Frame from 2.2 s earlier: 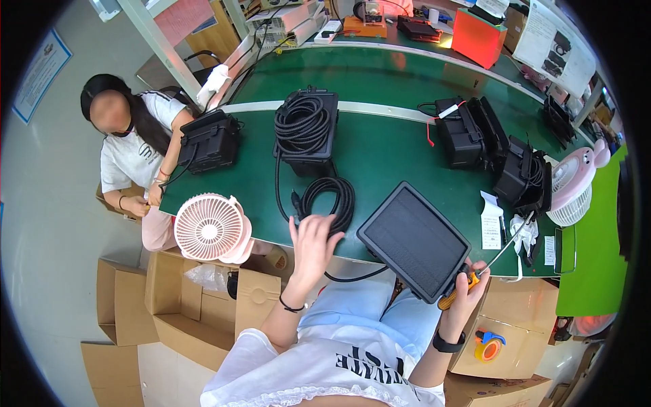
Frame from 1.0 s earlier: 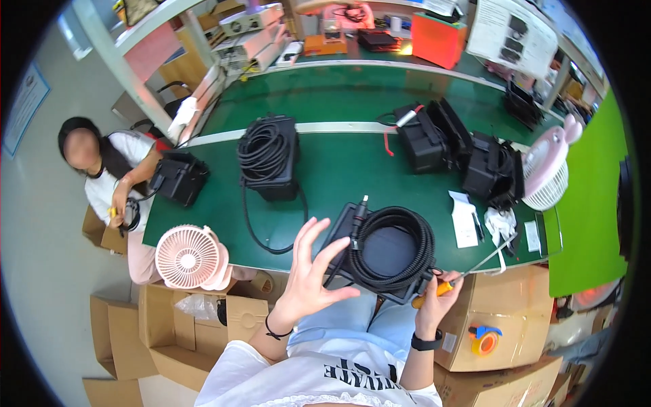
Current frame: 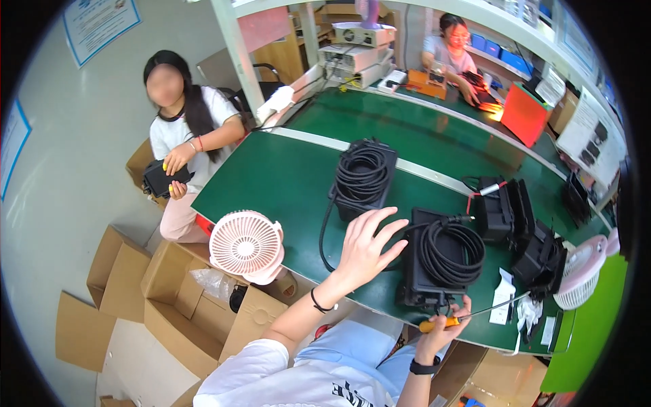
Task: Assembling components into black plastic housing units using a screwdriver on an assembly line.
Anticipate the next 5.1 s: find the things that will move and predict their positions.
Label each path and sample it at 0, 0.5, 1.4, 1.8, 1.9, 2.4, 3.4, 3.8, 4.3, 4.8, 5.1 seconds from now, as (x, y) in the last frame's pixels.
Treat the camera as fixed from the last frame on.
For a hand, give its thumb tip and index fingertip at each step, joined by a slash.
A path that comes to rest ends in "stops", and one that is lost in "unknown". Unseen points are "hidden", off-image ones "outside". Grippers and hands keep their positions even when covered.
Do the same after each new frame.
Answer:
orange-handled screwdriver: (456, 321) (444, 316) (384, 237) (402, 249) (423, 270) (471, 313) (488, 313) (486, 304) (472, 326) (471, 329) (469, 331)
black plastic housing unit: (435, 260) (435, 259) (364, 188) (356, 189) stops
coiled black cable: (451, 252) (448, 251) (371, 166) stops
black housing unit with cable: (365, 179) (366, 178) (306, 158) stops
black plastic housing unit: (503, 211) (503, 211) (503, 211) (503, 211) (503, 211) (502, 207) (454, 262) (446, 265) (452, 271) (449, 277) (444, 281)
coiled black cable: hidden hidden hidden hidden hidden hidden (468, 276) (456, 267) (373, 268) stops
left hand: (402, 243)/(404, 219) (371, 215)/(366, 185) (306, 194)/(307, 163) (374, 233)/(381, 225) (414, 253)/(426, 248) (497, 234)/(508, 217) (464, 279)/(473, 252) (443, 264)/(454, 240) (360, 274)/(364, 259) (410, 320)/(424, 318) (404, 341)/(418, 339)
right hand: (439, 311)/(458, 306) (450, 308)/(461, 294) (377, 216)/(388, 206) (395, 241)/(403, 225) (415, 263)/(424, 247) (470, 305)/(479, 293) (494, 301)/(504, 289) (481, 296)/(484, 295) (470, 315)/(474, 313) (467, 319)/(471, 319) (464, 323)/(469, 323)

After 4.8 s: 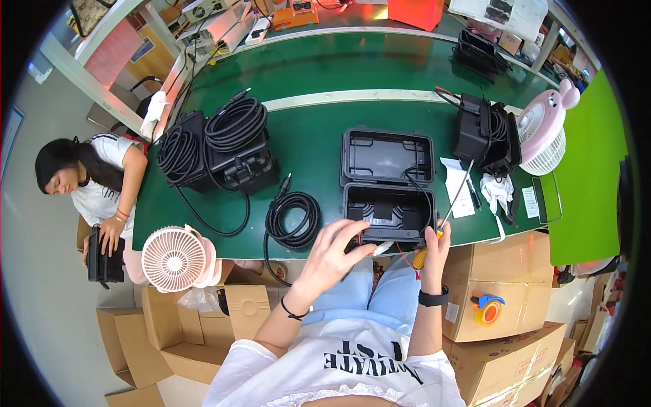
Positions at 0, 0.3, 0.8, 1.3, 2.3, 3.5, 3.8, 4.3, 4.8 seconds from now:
orange-handled screwdriver: (438, 234) (437, 237) (437, 237) (436, 238) (456, 182) (452, 204) (451, 179) (459, 161) (462, 173)
black plastic housing unit: (388, 190) (384, 197) (386, 194) (386, 195) (374, 196) (383, 186) (376, 180) stops
left hand: (360, 255)/(372, 247) (364, 278)/(377, 271) (350, 270)/(361, 265) (378, 232)/(378, 207) (384, 256)/(411, 239) (355, 227)/(346, 207) (355, 220)/(340, 204) (352, 236)/(340, 226) (353, 235)/(342, 224)
right hand: (428, 226)/(433, 224) (426, 231)/(433, 228) (426, 232)/(433, 226) (424, 232)/(432, 228) (429, 182)/(447, 179) (429, 194)/(443, 200) (428, 170)/(442, 175) (438, 148)/(448, 157) (442, 160)/(452, 170)

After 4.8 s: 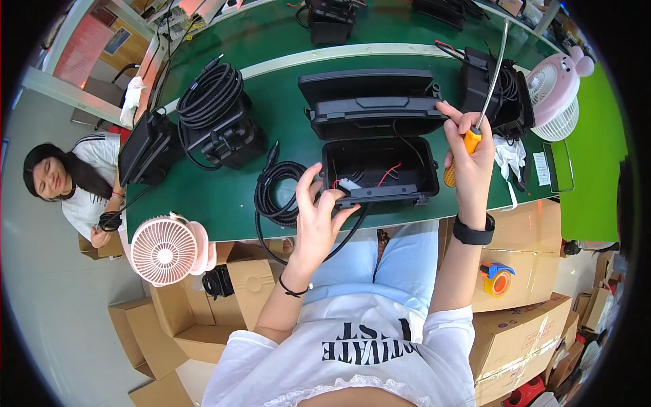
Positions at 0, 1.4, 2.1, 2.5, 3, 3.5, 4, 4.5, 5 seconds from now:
orange-handled screwdriver: (474, 134) (456, 172) (452, 166) (453, 169) (446, 184) (452, 165) (436, 156) (433, 180) (431, 187)
black plastic housing unit: (224, 128) (224, 128) (224, 128) (224, 128) (224, 128) (224, 128) (224, 128) (211, 119) (160, 131)
coiled black cable: (210, 96) (210, 96) (210, 96) (210, 96) (210, 96) (210, 96) (210, 96) (201, 93) (146, 109)
black plastic housing unit: (376, 144) (377, 144) (377, 139) (381, 138) (376, 139) (380, 138) (377, 132) (370, 148) (365, 152)
left hand: (353, 205)/(338, 195) (356, 179)/(332, 154) (351, 162)/(331, 143) (346, 148)/(330, 131) (343, 154)/(312, 113) (348, 155)/(314, 115) (354, 162)/(313, 123) (238, 126)/(222, 109) (199, 110)/(185, 98)
right hand: (450, 119)/(462, 130) (431, 162)/(443, 167) (430, 156)/(441, 161) (432, 158)/(441, 163) (426, 176)/(433, 177) (419, 157)/(436, 153) (416, 149)/(432, 152) (403, 185)/(429, 176) (401, 191)/(427, 183)

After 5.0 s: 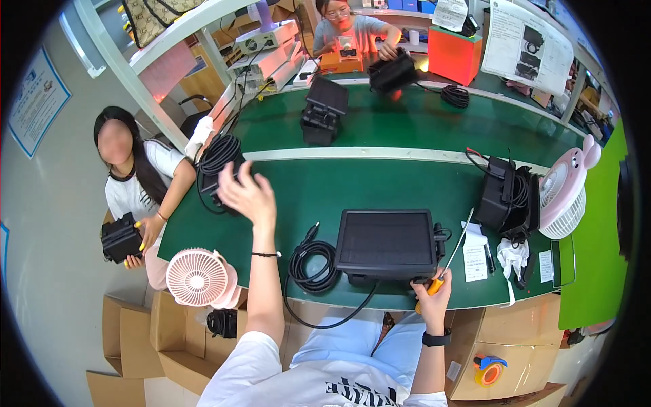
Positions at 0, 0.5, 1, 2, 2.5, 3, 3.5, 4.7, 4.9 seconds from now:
orange-handled screwdriver: (437, 283) (437, 285) (437, 283) (438, 281) (434, 283) (413, 291) (387, 303) (381, 300) (381, 298)
black plastic housing unit: (389, 245) (387, 247) (387, 247) (376, 265) (376, 264) (346, 227) stops
black plastic housing unit: (323, 111) (330, 102) (399, 141) (413, 174) stops
left hand: (261, 173)/(252, 159) (329, 126)/(328, 127) (407, 181)/(404, 175) (345, 259)/(335, 232) (389, 281)/(400, 234) (356, 225)/(341, 184) (323, 199)/(320, 188) (324, 204)/(326, 196) (323, 203)/(327, 196)
right hand: (411, 283)/(435, 279) (411, 284)/(433, 282) (413, 283)/(434, 278) (409, 280)/(433, 281) (405, 280)/(429, 283) (410, 293)/(409, 280) (388, 315)/(390, 288) (378, 305)/(379, 281) (379, 309)/(379, 286)

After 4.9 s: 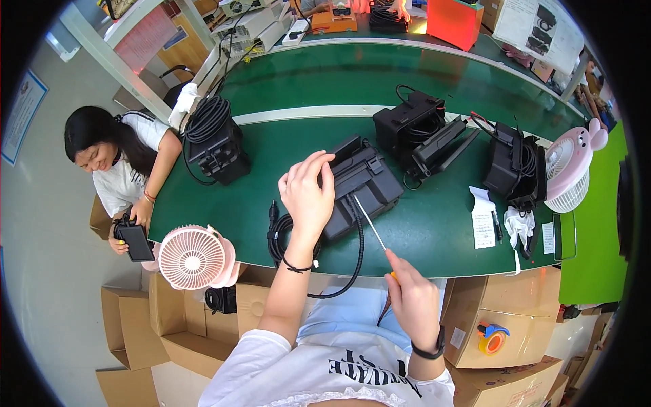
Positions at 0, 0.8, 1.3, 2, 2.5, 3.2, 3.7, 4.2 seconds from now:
orange-handled screwdriver: (393, 267) (376, 278) (379, 294) (449, 288) (458, 256) (460, 261) (440, 267) (446, 263)
black plastic housing unit: (354, 188) (357, 188) (368, 202) (361, 207) (374, 248) (381, 269) (360, 254) (360, 254)
coiled black cable: (289, 240) (289, 240) (289, 240) (289, 240) (289, 240) (299, 239) (355, 253) (359, 251)
left hand: (326, 166)/(330, 158) (329, 164)/(333, 159) (341, 167)/(348, 164) (344, 173)/(353, 168) (372, 282)/(380, 286) (284, 238)/(268, 225) (370, 298)/(389, 282) (364, 286)/(400, 279)
right hand: (391, 278)/(391, 253) (370, 284)/(370, 256) (376, 300)/(378, 271) (437, 291)/(458, 266) (444, 255)/(451, 243) (434, 261)/(450, 258) (419, 262)/(434, 263) (426, 254)/(438, 258)

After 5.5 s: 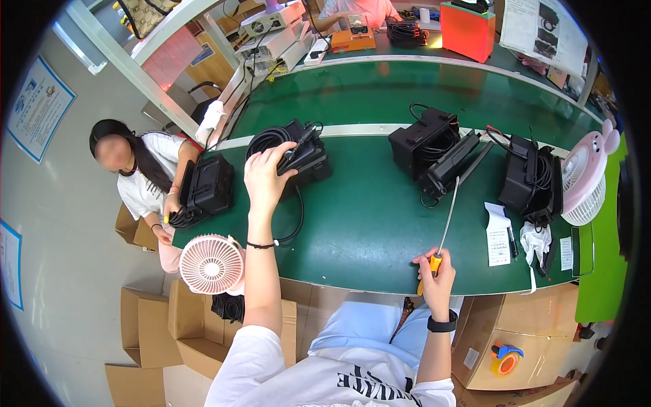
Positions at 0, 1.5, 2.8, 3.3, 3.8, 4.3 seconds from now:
orange-handled screwdriver: (437, 257) (463, 260) (470, 287) (469, 290) (468, 285) (452, 292)
black plastic housing unit: (297, 156) (259, 155) stops
coiled black cable: (271, 151) (243, 149) stops
black plastic housing unit: (434, 151) (413, 203) (411, 243) (411, 247) (406, 245) (398, 241)
coiled black cable: (435, 148) (419, 200) (403, 255) (312, 221) stops
left hand: (295, 171)/(290, 145) (416, 249)/(411, 222) (392, 250)/(382, 216) (342, 281)/(357, 276) (368, 293)/(387, 274) (410, 293)/(425, 254)
right hand: (423, 256)/(428, 256) (453, 248)/(456, 249) (451, 284)/(463, 280) (451, 284)/(463, 284) (449, 279)/(462, 279) (436, 283)/(447, 281)

